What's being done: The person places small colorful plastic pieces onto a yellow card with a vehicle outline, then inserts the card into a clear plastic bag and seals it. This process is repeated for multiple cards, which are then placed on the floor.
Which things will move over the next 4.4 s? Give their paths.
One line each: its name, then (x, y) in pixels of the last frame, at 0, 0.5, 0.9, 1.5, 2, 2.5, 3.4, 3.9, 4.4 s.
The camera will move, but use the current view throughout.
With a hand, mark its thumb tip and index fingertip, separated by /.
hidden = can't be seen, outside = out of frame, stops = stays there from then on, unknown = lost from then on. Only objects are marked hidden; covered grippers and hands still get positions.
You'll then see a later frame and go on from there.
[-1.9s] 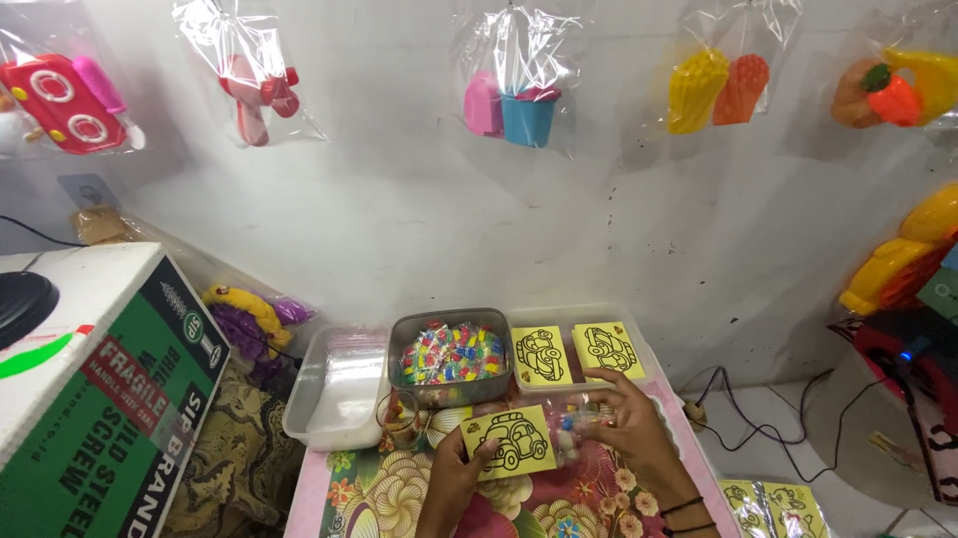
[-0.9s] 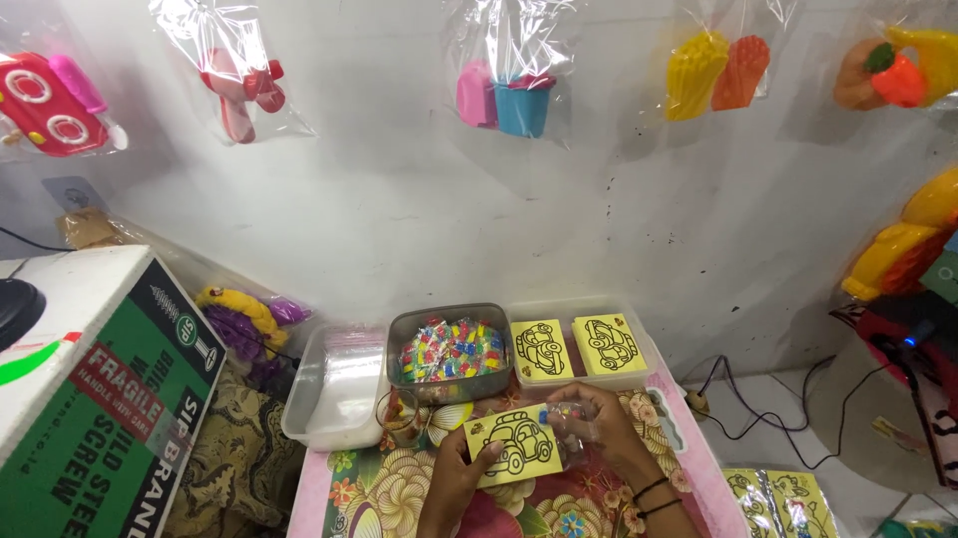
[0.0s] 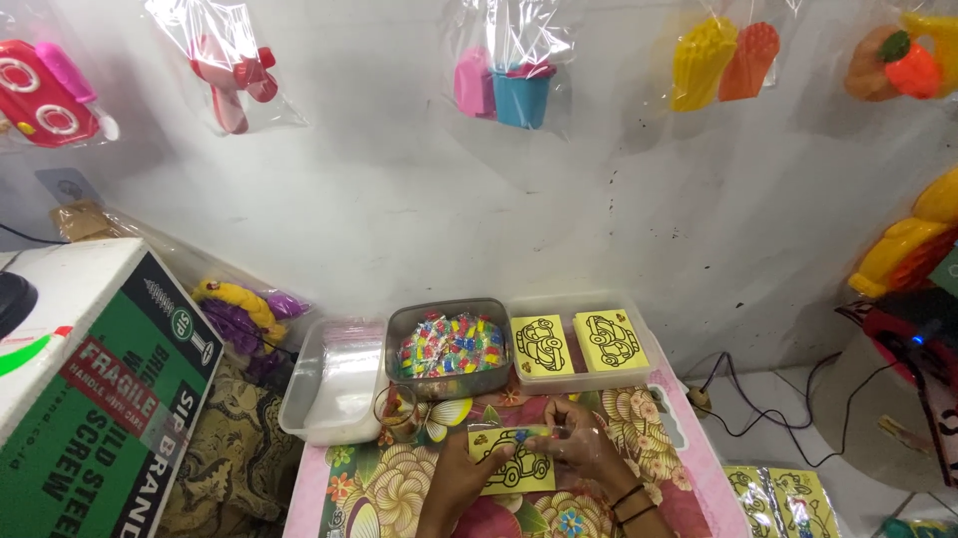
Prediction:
yellow card with car outline: (512, 459) (506, 456) (516, 454) (518, 457) (523, 456) (526, 458) (513, 435) (518, 445) (521, 448)
clear plastic bag: (539, 450) (535, 452) (538, 450) (539, 452) (544, 451) (547, 454) (541, 425) (542, 437) (544, 440)
small packet of colorful pieces: (527, 436) (521, 434) (514, 429) (513, 430) (509, 431) (510, 434) (485, 416) (498, 421) (499, 423)
left hand: (512, 451)/(505, 445) (504, 447)/(497, 440) (498, 436)/(501, 442) (503, 440)/(503, 446) (503, 441)/(507, 450) (505, 444)/(511, 448) (483, 424)/(496, 433) (491, 430)/(496, 447) (495, 432)/(499, 450)
right hand: (526, 449)/(557, 434) (538, 443)/(535, 426) (537, 435)/(546, 427) (533, 430)/(532, 431) (530, 433)/(539, 436) (529, 438)/(534, 435) (612, 388)/(591, 389) (571, 414)/(549, 405) (560, 415)/(524, 412)

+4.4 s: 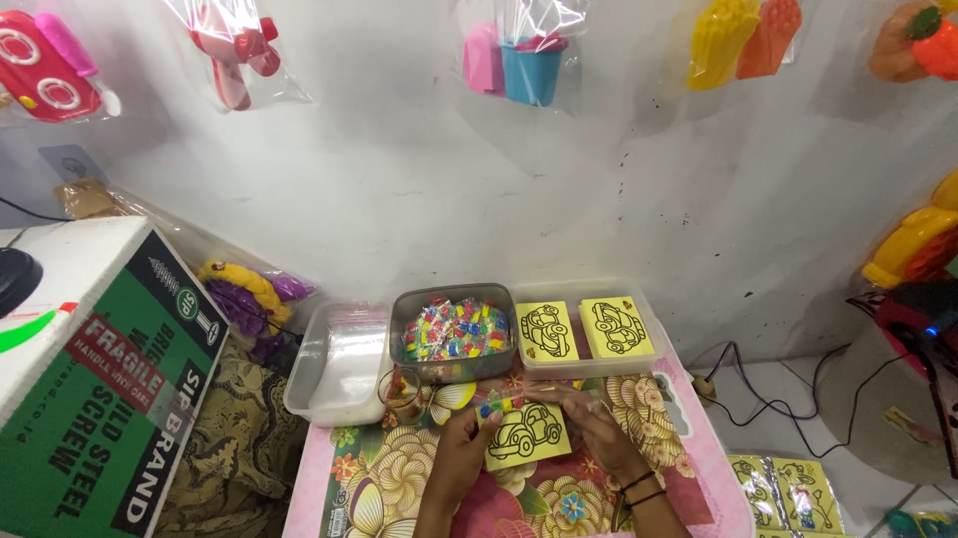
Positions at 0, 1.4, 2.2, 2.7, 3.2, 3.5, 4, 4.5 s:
yellow card with car outline: (524, 432) (524, 428) (521, 429) (521, 427) (519, 425) (511, 422) stops
right hand: (564, 400)/(528, 396) (550, 402)/(523, 406) (565, 390)/(537, 387) (598, 379)/(574, 372) (593, 378)/(577, 372) (592, 380)/(582, 377) (578, 390)/(579, 379) (615, 380)/(613, 376)

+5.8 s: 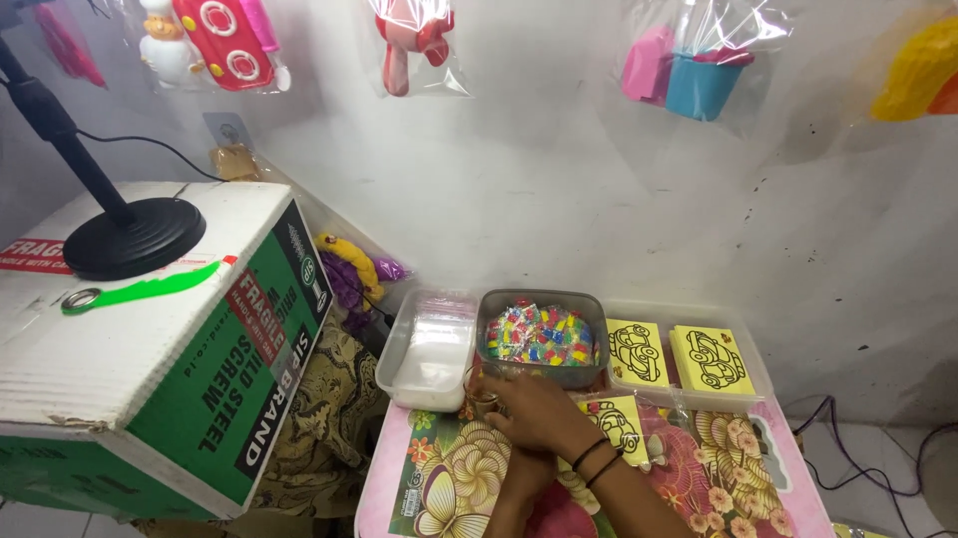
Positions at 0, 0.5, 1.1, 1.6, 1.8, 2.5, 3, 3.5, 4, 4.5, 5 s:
yellow card with car outline: hidden (612, 429) (617, 429) (595, 433) stops
thin wooden stick: hidden hidden (510, 394) (672, 382) (710, 407) (684, 424) (686, 427) (681, 427) (679, 428) (680, 426) hidden
right hand: (494, 418)/(480, 392) (497, 411)/(491, 403) (514, 389)/(505, 386) (682, 370)/(679, 365) (730, 395)/(726, 392) (693, 438)/(694, 430) (698, 434)/(699, 434) (695, 434)/(696, 433) (695, 437)/(697, 435) (694, 438)/(683, 424) (652, 436)/(644, 431)

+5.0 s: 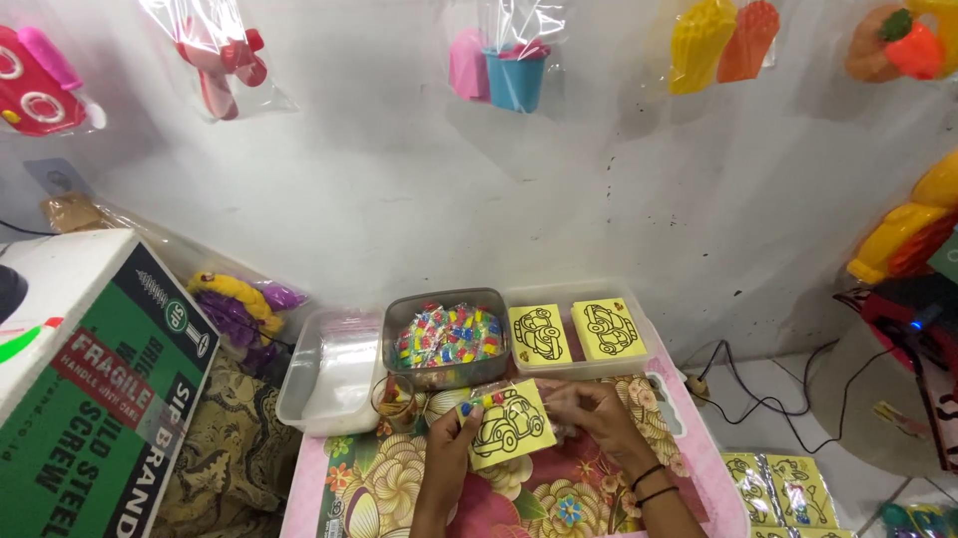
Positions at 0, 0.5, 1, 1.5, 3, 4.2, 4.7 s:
clear plastic bag: (536, 415) (536, 427) (537, 428) (542, 432) (538, 427) (538, 434) (540, 435)
small packet of colorful pieces: (482, 403) (485, 410) (487, 409) (493, 414) (493, 415) (500, 421) (500, 424)
left hand: (477, 412)/(490, 426) (481, 413)/(491, 428) (481, 414)/(495, 418) (504, 442)/(496, 413) (502, 435)/(497, 412) (507, 440)/(502, 416) (507, 441)/(503, 419)
right hand: (555, 410)/(550, 407) (564, 418)/(575, 423) (559, 418)/(550, 418) (550, 435)/(539, 422) (552, 421)/(535, 424) (542, 436)/(525, 419) (546, 446)/(528, 419)

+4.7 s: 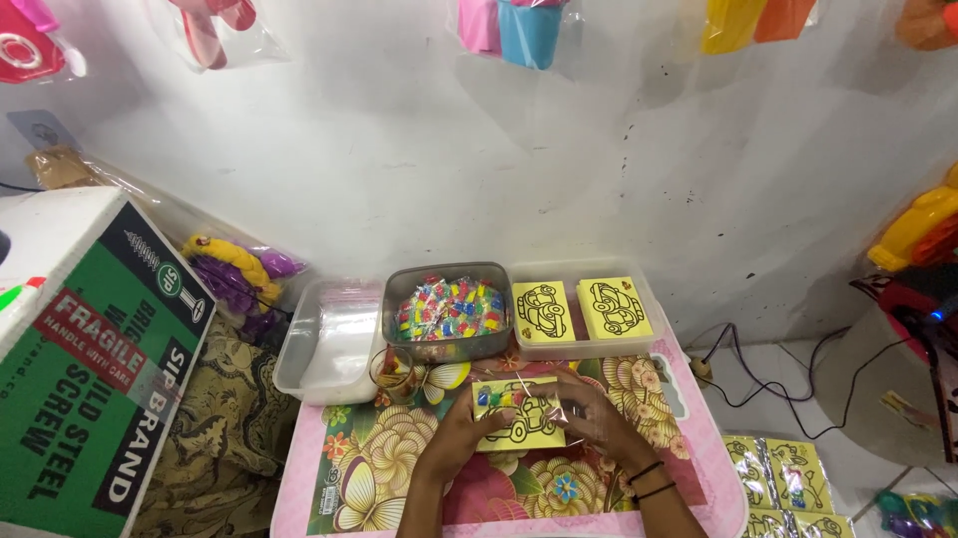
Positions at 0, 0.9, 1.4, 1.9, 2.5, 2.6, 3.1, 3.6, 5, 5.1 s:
yellow card with car outline: (518, 412) (513, 408) (513, 408) (512, 408) (511, 407) (511, 407) (510, 407) (509, 405) (508, 401) (505, 398)
clear plastic bag: (542, 411) (542, 403) (543, 404) (544, 404) (543, 401) (543, 401) (542, 402) (541, 400) (537, 396) (532, 394)
small packet of colorful pieces: (501, 399) (493, 397) (493, 396) (493, 397) (491, 396) (491, 396) (490, 395) (491, 395) (486, 392) (483, 390)
left hand: (508, 416)/(504, 393) (504, 412)/(500, 393) (503, 414)/(498, 392) (503, 413)/(497, 391) (501, 411)/(497, 389) (501, 411)/(498, 389) (501, 411)/(499, 389) (503, 410)/(498, 389) (500, 407)/(492, 377) (497, 404)/(489, 378)
right hand: (548, 423)/(530, 395) (623, 361)/(576, 361) (590, 378)/(583, 379) (589, 375)/(590, 385) (607, 367)/(604, 372) (600, 369)/(597, 374) (591, 377)/(599, 370) (590, 379)/(603, 356) (589, 388)/(590, 355) (569, 398)/(567, 357)

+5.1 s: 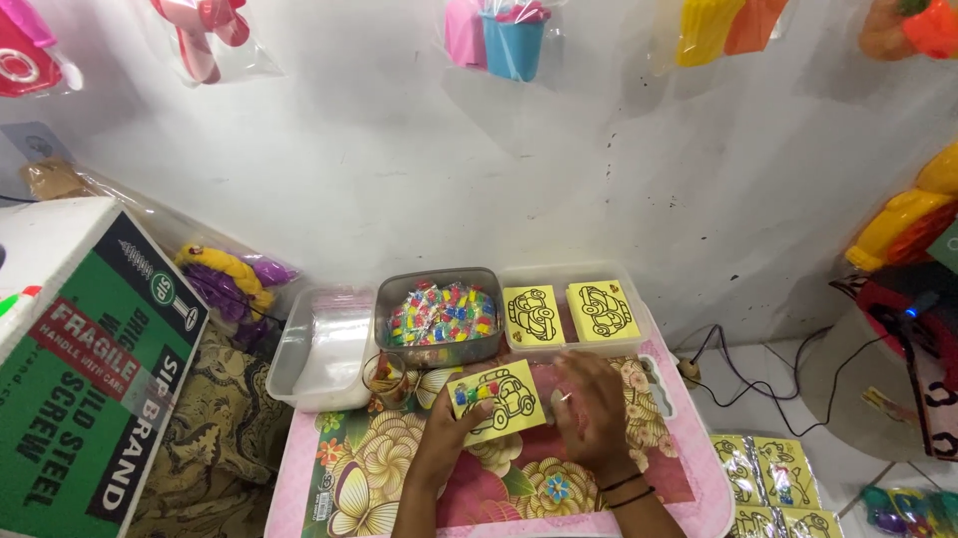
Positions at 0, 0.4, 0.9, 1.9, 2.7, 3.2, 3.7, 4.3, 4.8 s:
yellow card with car outline: (497, 402) (498, 401) (496, 398) (541, 391) (531, 408) (523, 414) stops
clear plastic bag: (524, 398) (514, 397) (520, 390) (541, 385) (529, 399) (522, 405) stops
small packet of colorful pieces: (476, 395) (478, 397) (475, 395) (529, 406) (522, 425) (514, 433) stops
left hand: (489, 408)/(482, 383) (492, 409)/(491, 399) (488, 406)/(484, 391) (493, 410)/(499, 392) stops
right hand: (559, 400)/(557, 361) (535, 418)/(532, 359) (556, 398)/(558, 356) (554, 401)/(548, 386) (551, 400)/(548, 357) (543, 406)/(546, 359) (545, 404)/(550, 357) (544, 408)/(545, 358) (551, 401)/(546, 358)

